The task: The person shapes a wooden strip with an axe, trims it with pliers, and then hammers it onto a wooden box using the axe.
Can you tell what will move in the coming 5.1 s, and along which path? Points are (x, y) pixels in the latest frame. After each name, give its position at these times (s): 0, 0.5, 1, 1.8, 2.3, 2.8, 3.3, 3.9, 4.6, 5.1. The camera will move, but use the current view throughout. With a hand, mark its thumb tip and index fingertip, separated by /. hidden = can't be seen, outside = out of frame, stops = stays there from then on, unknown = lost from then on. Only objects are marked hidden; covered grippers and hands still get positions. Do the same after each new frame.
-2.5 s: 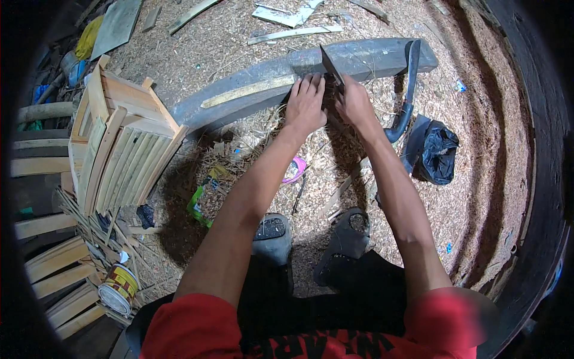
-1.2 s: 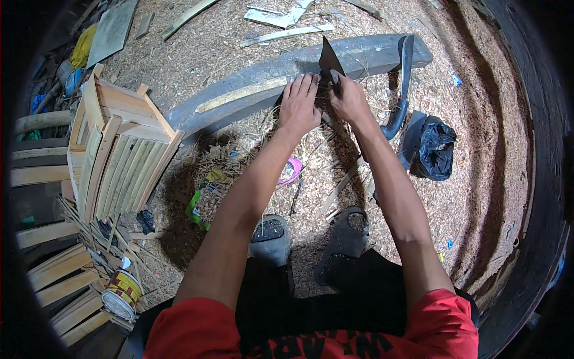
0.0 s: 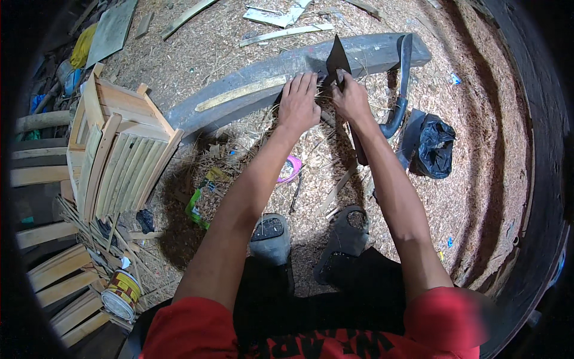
axe with dark wooden handle: (340, 77) (333, 75) (327, 76) (343, 74) (340, 75) (341, 76) (341, 77) (340, 77) (326, 75) (324, 73)
left hand: (314, 100)/(312, 72) (314, 101)/(312, 73) (313, 105)/(312, 72) (313, 101)/(313, 73) (303, 70)/(305, 60) (309, 70)/(304, 64) (312, 71)/(310, 70) (308, 83)/(313, 69) stops
right hand: (334, 84)/(339, 73) (331, 86)/(332, 73) (330, 91)/(332, 76) (334, 80)/(343, 73) (332, 81)/(343, 72) (334, 82)/(341, 72) (334, 83)/(338, 72) (334, 82)/(337, 73) (325, 86)/(331, 80) (321, 86)/(330, 81)

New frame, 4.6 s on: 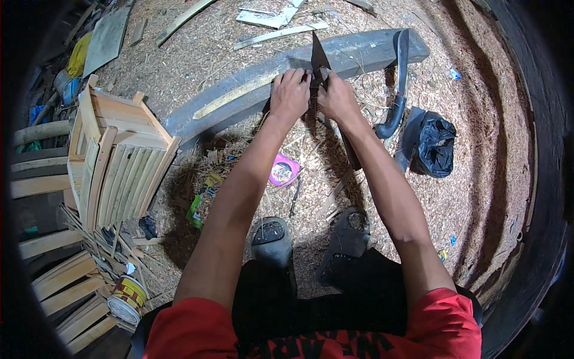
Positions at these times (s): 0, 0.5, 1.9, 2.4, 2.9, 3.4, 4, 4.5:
axe with dark wooden handle: (323, 75) (321, 74) (335, 74) (327, 75) (321, 77) (323, 76) stops

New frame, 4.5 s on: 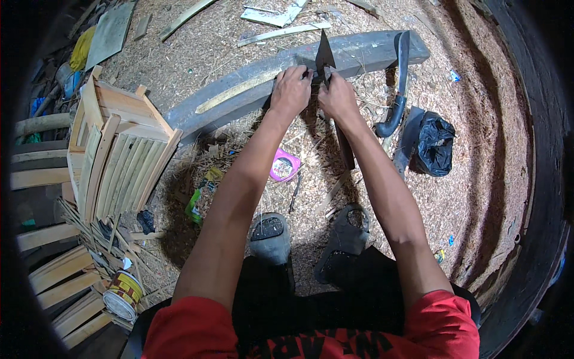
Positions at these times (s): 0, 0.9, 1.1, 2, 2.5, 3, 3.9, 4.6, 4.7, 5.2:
axe with dark wooden handle: (327, 74) (322, 73) (321, 73) (340, 72) (339, 74) (340, 74) (339, 76) (339, 76) (340, 76) (311, 67)
flat pale wooden strip: (251, 83) (249, 84) (251, 84) (252, 84) (251, 84) (236, 90) stops
left hand: (307, 80)/(309, 72) (305, 82)/(309, 70) (305, 84)/(310, 71) (306, 82)/(310, 72) (309, 70)/(306, 67) (271, 60)/(268, 58) (272, 65)/(272, 61) (276, 68)/(274, 65) stops
right hand: (322, 83)/(328, 80) (320, 83)/(326, 81) (321, 82)/(327, 83) (333, 83)/(340, 79) (334, 82)/(340, 78) (334, 81)/(341, 76) (334, 83)/(341, 79) (331, 84)/(340, 77) (332, 83)/(341, 79) (303, 70)/(315, 67)

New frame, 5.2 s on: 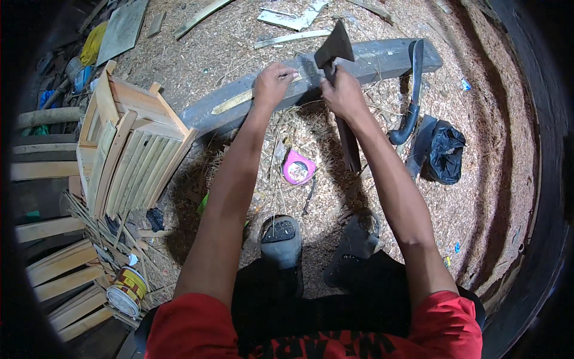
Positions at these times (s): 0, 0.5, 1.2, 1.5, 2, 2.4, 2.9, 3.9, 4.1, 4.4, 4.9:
axe with dark wooden handle: (332, 72) (304, 72) (305, 73) (302, 70) (305, 71) (321, 70) (308, 66) (324, 70) (333, 72) (327, 60) (314, 61)
flat pale wooden strip: (255, 92) (255, 93) (257, 93) (255, 94) (254, 94) (254, 94) (255, 86) (256, 63) (266, 93) stops
left hand: (295, 73)/(295, 69) (292, 74)/(291, 71) (296, 74)/(293, 71) (295, 73)/(293, 70) (296, 72)/(291, 71) (299, 74)/(295, 71) (297, 76)/(291, 66) (287, 69)/(286, 61) (300, 77)/(299, 68) stops
right hand: (324, 75)/(335, 72) (305, 82)/(313, 75) (309, 85)/(315, 73) (308, 85)/(314, 73) (310, 87)/(315, 76) (319, 79)/(327, 73) (306, 77)/(316, 69) (320, 76)/(332, 74) (326, 77)/(338, 75) (322, 66)/(331, 63) (316, 70)/(323, 63)

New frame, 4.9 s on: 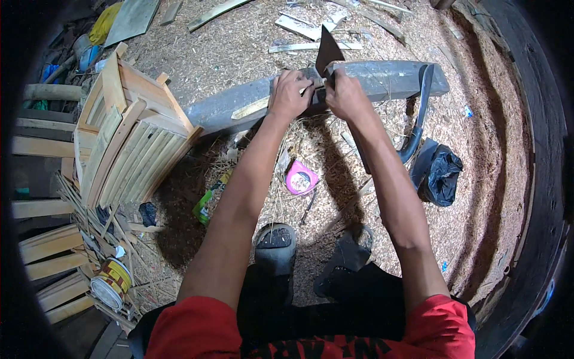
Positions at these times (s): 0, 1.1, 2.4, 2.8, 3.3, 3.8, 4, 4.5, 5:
axe with dark wooden handle: (331, 74) (341, 78) (341, 82) (360, 84) (382, 91) (395, 110) (395, 110) (395, 110) hidden
flat pale wooden strip: (275, 99) (278, 98) (276, 98) (276, 97) (314, 94) (499, 127) (541, 161) (540, 204) (560, 169)
left hand: (313, 84)/(313, 81) (314, 84)/(313, 81) (314, 85)/(314, 77) (311, 83)/(309, 75) (349, 75)/(345, 66) (511, 122)/(508, 114) (550, 161)/(551, 151) unknown
right hand: (330, 83)/(338, 77) (333, 80)/(341, 73) (335, 85)/(341, 83) (357, 84)/(364, 85) (381, 76)/(386, 72) (521, 126)/(522, 125) (560, 172)/(560, 170) unknown

